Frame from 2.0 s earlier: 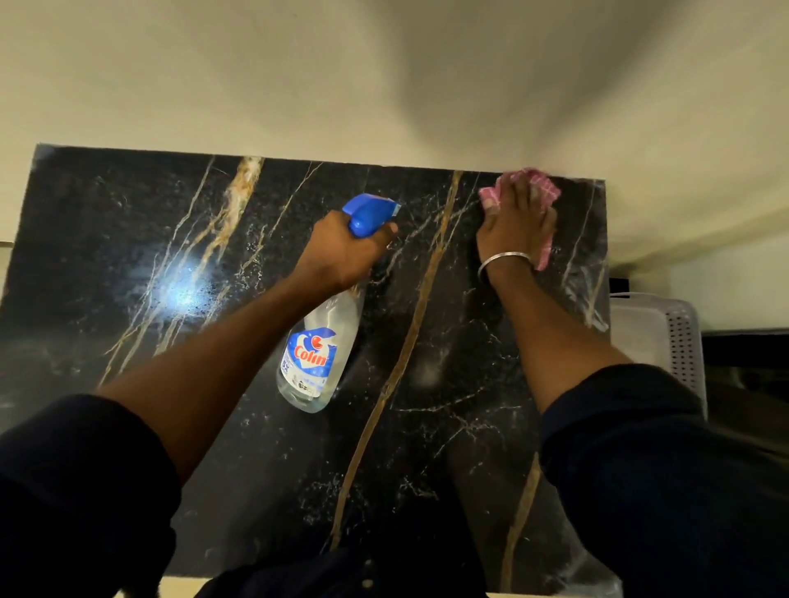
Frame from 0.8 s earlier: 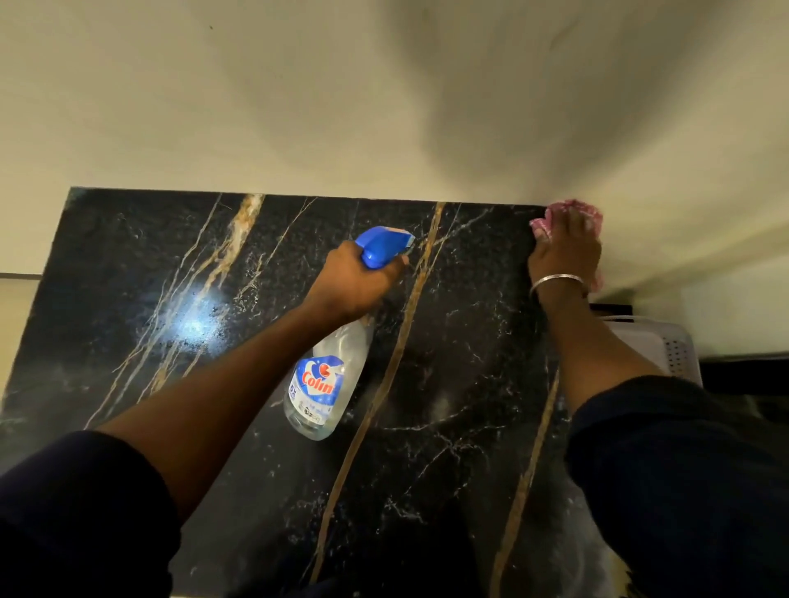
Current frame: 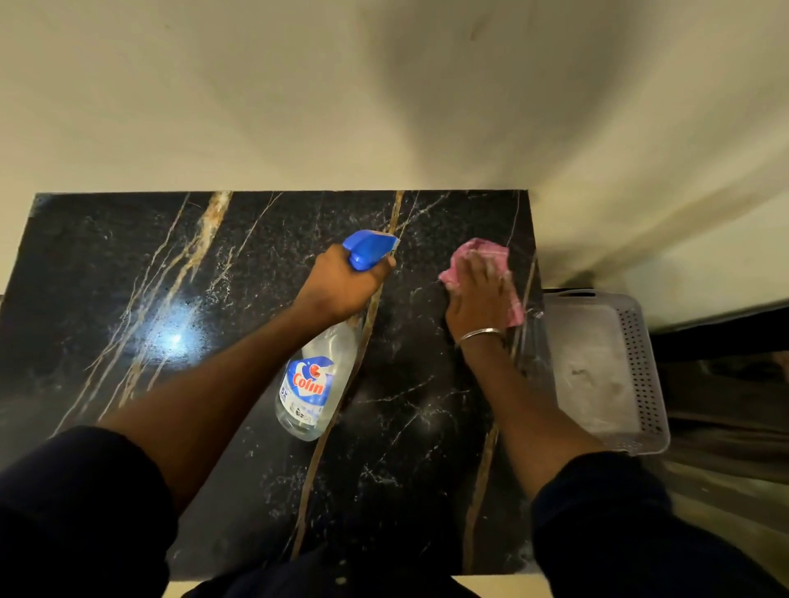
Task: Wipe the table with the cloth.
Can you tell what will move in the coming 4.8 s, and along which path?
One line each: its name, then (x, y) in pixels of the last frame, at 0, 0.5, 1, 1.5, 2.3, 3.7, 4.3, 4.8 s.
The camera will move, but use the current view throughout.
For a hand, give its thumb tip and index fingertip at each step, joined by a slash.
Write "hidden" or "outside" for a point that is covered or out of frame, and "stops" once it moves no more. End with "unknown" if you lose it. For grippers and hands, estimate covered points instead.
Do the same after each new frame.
clear Colin spray bottle with blue trigger: (329, 339) (332, 360) (340, 384) (341, 408) (327, 446) (247, 549) outside outside
pink checked cloth: (482, 276) (540, 301) (488, 347) (517, 391) (542, 453) (416, 497) (457, 519) (479, 537)
left hand: (386, 259)/(378, 259) (396, 273)/(385, 271) (403, 295)/(392, 295) (410, 320)/(400, 323) (400, 366)/(390, 360) (340, 479)/(335, 456) outside/(365, 551) outside/(373, 594)
right hand: (455, 291)/(462, 259) (518, 316)/(535, 284) (463, 370)/(466, 332) (486, 404)/(497, 369) (505, 456)/(525, 421) (454, 492)/(428, 474) (502, 523)/(462, 495) (528, 546)/(490, 511)

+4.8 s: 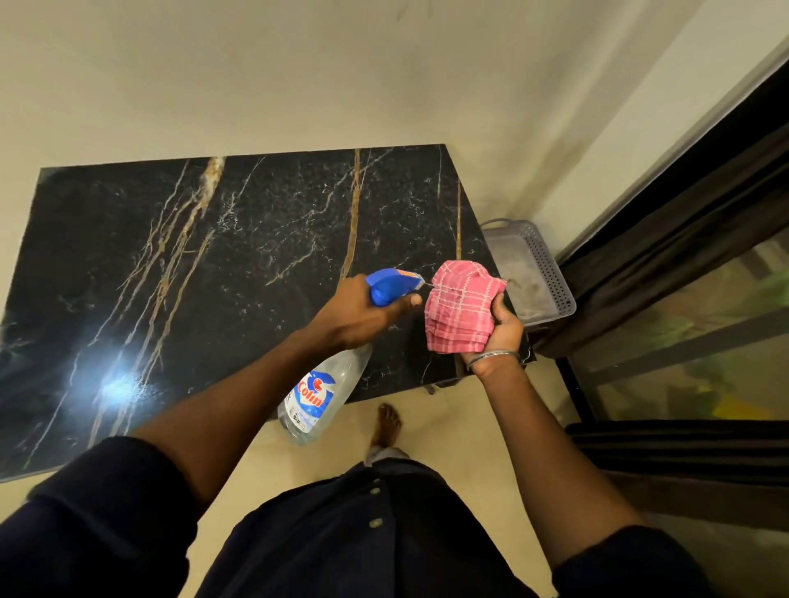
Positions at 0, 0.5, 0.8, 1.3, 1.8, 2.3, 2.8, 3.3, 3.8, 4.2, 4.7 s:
clear Colin spray bottle with blue trigger: (344, 360) (386, 322) (402, 288) (402, 244) (396, 216) (393, 197) (406, 205) (417, 223) (400, 226) (394, 217) (402, 226)
pink checked cloth: (462, 307) (502, 313) (496, 325) (490, 291) (455, 203) (433, 155) (463, 223) (501, 325) (458, 221) (434, 157) (462, 230)
left hand: (415, 294)/(408, 292) (455, 269)/(448, 271) (459, 237)/(445, 246) (440, 194)/(426, 208) (420, 166)/(411, 178) (412, 150)/(402, 164) (434, 156)/(420, 172) (450, 181)/(439, 189) (435, 177)/(422, 189) (423, 168)/(412, 180) (435, 182)/(426, 189)
right hand: (492, 294)/(466, 288) (522, 295)/(508, 292) (478, 340)/(481, 312) (475, 303)/(482, 280) (446, 215)/(447, 201) (427, 165)/(426, 149) (455, 236)/(453, 221) (492, 344)/(489, 315) (452, 235)/(449, 217) (428, 171)/(425, 151) (457, 246)/(452, 223)

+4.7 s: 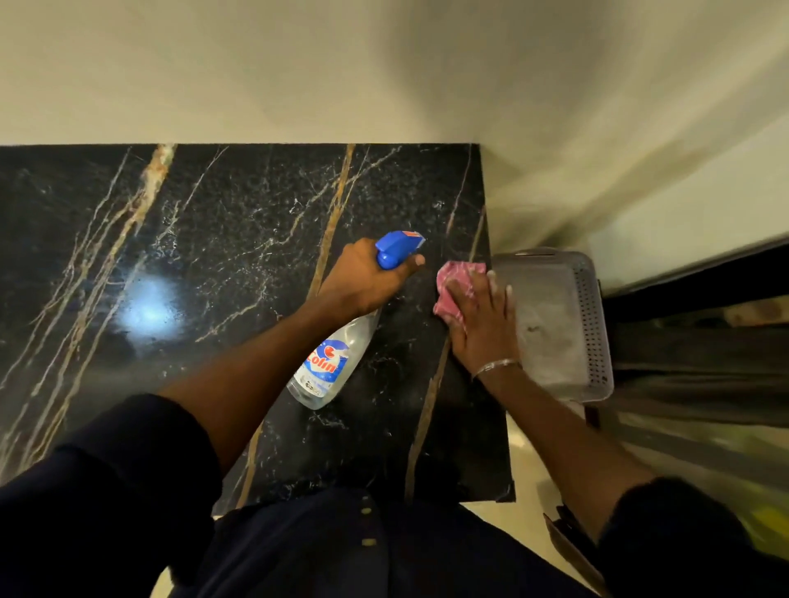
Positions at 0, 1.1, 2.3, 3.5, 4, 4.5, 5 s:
clear Colin spray bottle with blue trigger: (351, 324) (357, 303) (20, 238) (135, 248) (156, 253) (46, 256) outside
pink checked cloth: (466, 296) (462, 239) (158, 164) (300, 165) (453, 171) (190, 167) outside
left hand: (417, 257)/(398, 270) (423, 237)/(408, 244) (65, 154)/(70, 159) (180, 163)/(183, 176) (205, 171)/(208, 184) (81, 165)/(92, 174) outside
right hand: (453, 317)/(455, 281) (447, 259)/(454, 228) (125, 189)/(142, 155) (281, 177)/(288, 151) (431, 172)/(459, 157) (165, 180)/(178, 147) outside

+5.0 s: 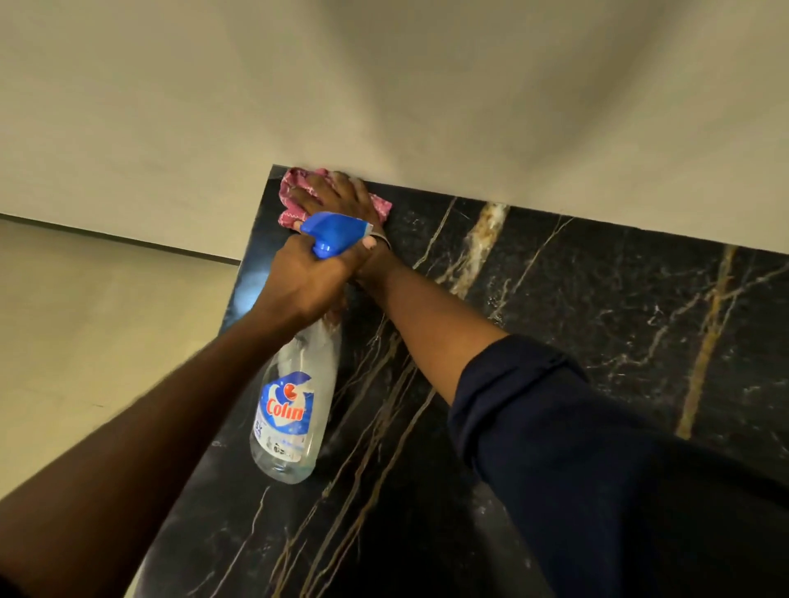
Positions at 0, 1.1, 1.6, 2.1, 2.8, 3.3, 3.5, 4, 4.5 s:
clear Colin spray bottle with blue trigger: (307, 350) (463, 397) (282, 386) (164, 414) (96, 547) (104, 545) (112, 524) (67, 547) (76, 568)
pink checked cloth: (324, 201) outside (377, 223) (280, 206) (234, 499) (272, 409) (282, 285) (243, 381) (234, 503)
left hand: (369, 236)/(352, 247) (554, 289)/(528, 297) (350, 262)/(337, 279) (202, 281)/(209, 305) (146, 411)/(160, 411) (170, 414)/(177, 404) (173, 396)/(183, 388) (126, 415)/(141, 414) (137, 432)/(150, 436)
right hand: (295, 250)/(298, 204) (769, 291)/outside (354, 247)/(360, 195) (255, 227)/(260, 183) (151, 578)/(151, 500) (215, 428)/(225, 381) (259, 309)/(263, 262) (208, 412)/(214, 360) (183, 551)/(171, 494)

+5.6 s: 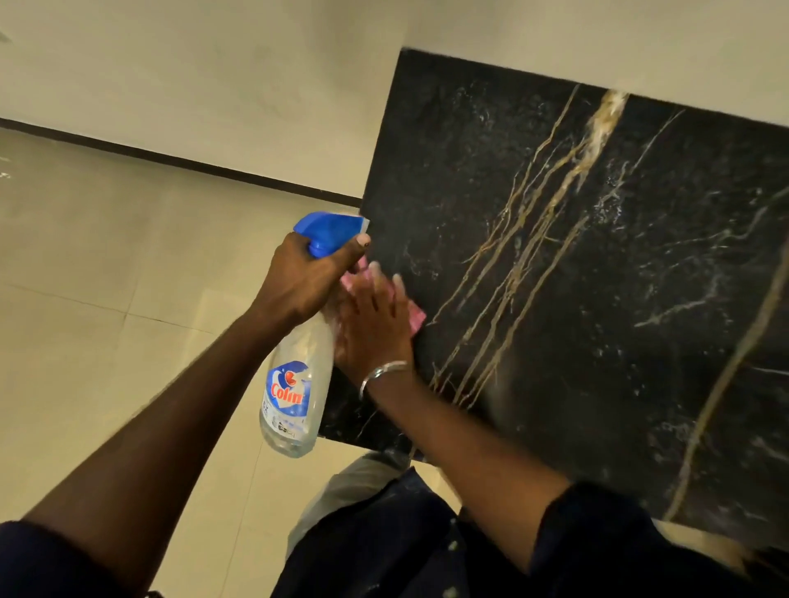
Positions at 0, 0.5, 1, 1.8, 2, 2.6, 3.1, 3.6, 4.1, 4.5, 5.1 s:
clear Colin spray bottle with blue trigger: (304, 338) (350, 394) (539, 426) (645, 439) (578, 411) (439, 330) (556, 310) (602, 277) (563, 215) (580, 195) (602, 197)
pink checked cloth: (380, 298) (401, 393) (691, 439) outside (694, 438) (414, 385) outside outside (558, 204) (760, 162) (709, 247)
left hand: (357, 230)/(348, 242) (412, 298)/(392, 302) (626, 344)/(587, 357) (750, 354)/(704, 360) (681, 319)/(638, 328) (526, 238)/(495, 239) (663, 228)/(619, 233) (712, 186)/(658, 189) (639, 122)/(622, 119) (655, 106)/(632, 105) (685, 103)/(652, 113)
right hand: (333, 328)/(341, 277) (361, 433)/(363, 375) (659, 451)/(688, 412) outside (656, 437)/(695, 407) (379, 424)/(380, 372) (773, 431)/outside outside (519, 222)/(511, 196) (734, 173)/(746, 148) (674, 255)/(694, 228)

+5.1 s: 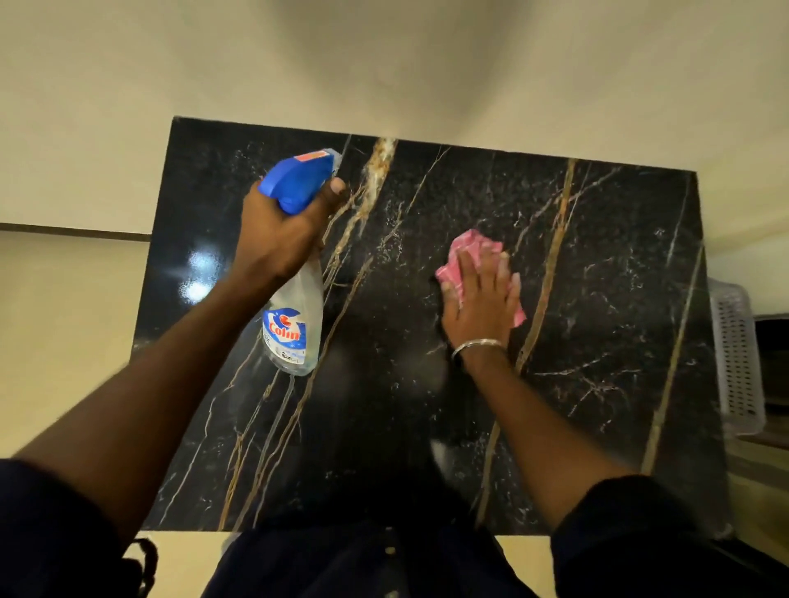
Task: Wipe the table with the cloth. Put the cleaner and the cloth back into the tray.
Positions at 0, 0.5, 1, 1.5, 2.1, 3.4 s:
clear Colin spray bottle with blue trigger: (295, 268) (277, 333) (358, 370) (531, 376) outside (766, 340)
pink checked cloth: (477, 273) (386, 366) (486, 344) (596, 331) outside (723, 363)
left hand: (334, 180)/(325, 187) (317, 259)/(304, 281) (379, 312)/(368, 316) (591, 323)/(569, 288) outside (779, 363)/(774, 334)
right hand: (448, 284)/(467, 255) (378, 377)/(378, 345) (491, 344)/(490, 322) (618, 318)/(622, 306) outside (746, 367)/(750, 365)

